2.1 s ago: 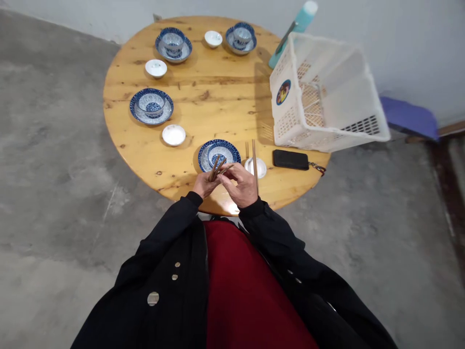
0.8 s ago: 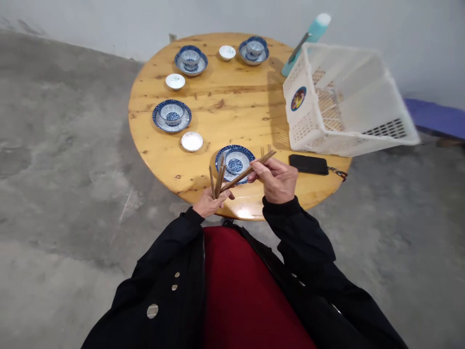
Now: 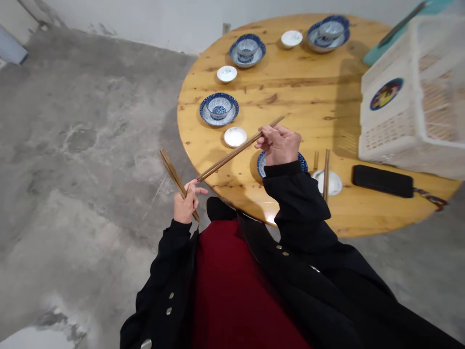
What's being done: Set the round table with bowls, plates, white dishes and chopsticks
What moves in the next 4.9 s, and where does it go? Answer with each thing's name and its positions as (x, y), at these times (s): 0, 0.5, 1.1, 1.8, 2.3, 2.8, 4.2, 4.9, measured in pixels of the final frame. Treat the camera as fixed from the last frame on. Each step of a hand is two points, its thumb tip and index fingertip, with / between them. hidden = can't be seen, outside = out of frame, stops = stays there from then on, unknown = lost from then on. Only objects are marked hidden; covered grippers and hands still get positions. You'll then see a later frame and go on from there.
bunch of wooden chopsticks: (179, 184) (194, 166) (199, 144) (212, 138) (203, 121) (196, 108) stops
pair of wooden chopsticks: (240, 149) (228, 146) (228, 135) (237, 127) (239, 131) stops
left hand: (194, 183)/(200, 183) (203, 173)/(206, 185) (205, 152)/(204, 162) (213, 138)/(209, 145) (198, 121)/(196, 129) (191, 112)/(191, 119) stops
right hand: (261, 123)/(262, 131) (239, 125)/(243, 131) (220, 133)/(222, 143) (234, 124)/(230, 130) (235, 128)/(234, 133) (235, 131)/(231, 136) (235, 128)/(234, 138) (234, 130)/(236, 135)

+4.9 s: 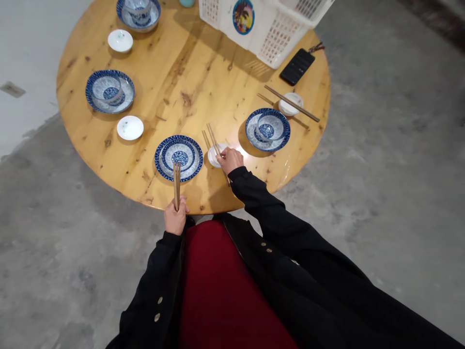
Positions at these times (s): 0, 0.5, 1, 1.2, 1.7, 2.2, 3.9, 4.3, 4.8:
bunch of wooden chopsticks: (177, 190) (176, 191) (179, 195) (178, 194) (154, 190) (146, 193) (106, 196) (108, 176) (95, 173)
left hand: (184, 200)/(187, 199) (183, 201)/(186, 201) (192, 199)/(197, 201) (191, 200)/(198, 203) (170, 202)/(178, 210) (151, 205)/(170, 213) (128, 198)/(130, 190) (123, 180)/(127, 178) (121, 177)/(124, 183)
right hand: (218, 156)/(221, 157) (219, 157)/(220, 157) (205, 161)/(206, 163) (178, 180)/(180, 177) (143, 191)/(152, 188) (137, 191)/(148, 193) (70, 217)/(88, 214) (80, 187)/(92, 187) (65, 190)/(69, 177)

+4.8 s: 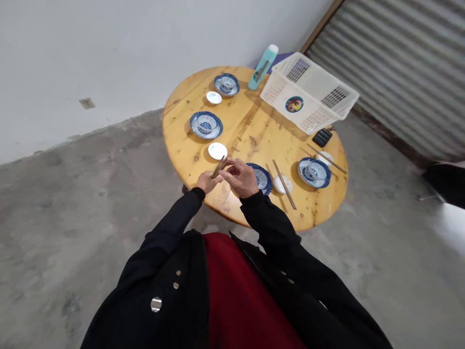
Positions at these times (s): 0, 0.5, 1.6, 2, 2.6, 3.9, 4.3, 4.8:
bunch of wooden chopsticks: (218, 169) (220, 171) (217, 170) (216, 167) (207, 179) (194, 156) (202, 150) (204, 148)
pair of wooden chopsticks: hidden hidden hidden (238, 148) (223, 173) (212, 138) (217, 147) (219, 149)
left hand: (219, 178)/(218, 183) (224, 176)/(222, 183) (220, 177)/(219, 184) (217, 176)/(217, 181) (209, 190)/(211, 202) (195, 159)/(191, 168) (206, 154)/(200, 163) (201, 153)/(197, 156)
right hand: (221, 172)/(220, 164) (227, 164)/(224, 163) (226, 155)/(224, 156) (253, 127)/(250, 131) (239, 137)/(241, 143) (208, 136)/(207, 143) (218, 144)/(215, 148) (219, 146)/(217, 148)

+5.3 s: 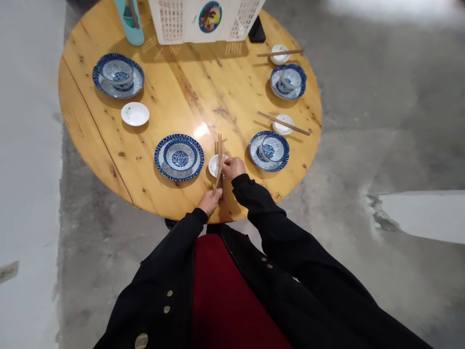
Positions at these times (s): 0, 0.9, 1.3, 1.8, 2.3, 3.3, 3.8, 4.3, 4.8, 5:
bunch of wooden chopsticks: (201, 190) (167, 201) (158, 199) (155, 204) (146, 202) (133, 214) (104, 204) (128, 148) (123, 147) (128, 141)
pair of wooden chopsticks: (220, 163) (221, 168) (221, 168) (221, 168) (221, 172) stops
right hand: (219, 165)/(220, 167) (220, 167)/(220, 169) (221, 168)/(219, 170) (221, 169)/(220, 171) (226, 165)/(227, 166) (121, 239)/(126, 233) (80, 215)/(96, 214) (115, 152)/(123, 154) (111, 146)/(119, 152) (117, 141)/(123, 148)

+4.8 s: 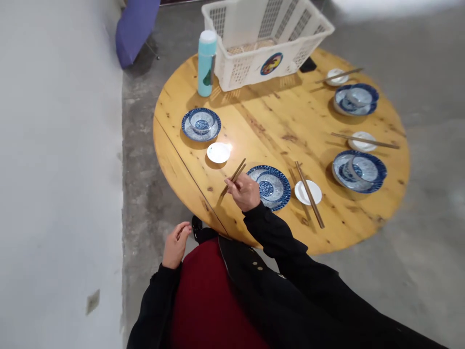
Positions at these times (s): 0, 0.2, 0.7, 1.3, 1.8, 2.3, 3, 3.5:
bunch of wooden chopsticks: (233, 179) (236, 173) (242, 176) (210, 161) (209, 153) (215, 150) (214, 150) (209, 153)
left hand: (189, 227)/(190, 225) (194, 215)/(197, 213) (223, 190)/(226, 189) (204, 169)/(203, 179) (193, 162)/(191, 174) (203, 165)/(197, 168) (203, 161)/(197, 166) (191, 152)/(186, 160)
right hand: (227, 180)/(227, 184) (230, 175)/(229, 180) (233, 174)/(232, 184) (209, 150)/(212, 160) (212, 143)/(213, 154) (210, 152)/(213, 159) (210, 150)/(214, 157) (215, 158)/(218, 164)

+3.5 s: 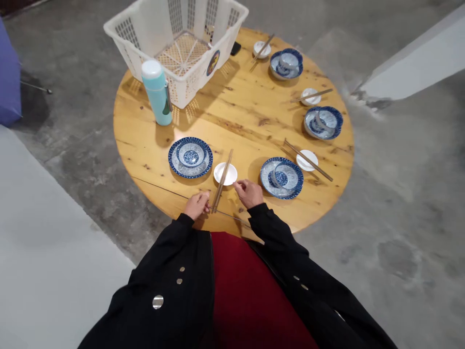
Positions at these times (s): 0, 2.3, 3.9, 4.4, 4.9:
bunch of wooden chopsticks: (222, 181) (223, 180) (311, 179) (310, 157) (348, 142)
pair of wooden chopsticks: (308, 160) (308, 160) (308, 160) (308, 160) (342, 147)
left hand: (210, 193)/(207, 202) (219, 193)/(210, 190) (329, 176)/(332, 179) (324, 157)/(329, 159) (368, 149)/(366, 158)
right hand: (234, 184)/(236, 186) (286, 262)/(279, 257) (335, 286)/(324, 280) (392, 268)/(377, 268) (410, 220)/(398, 222)

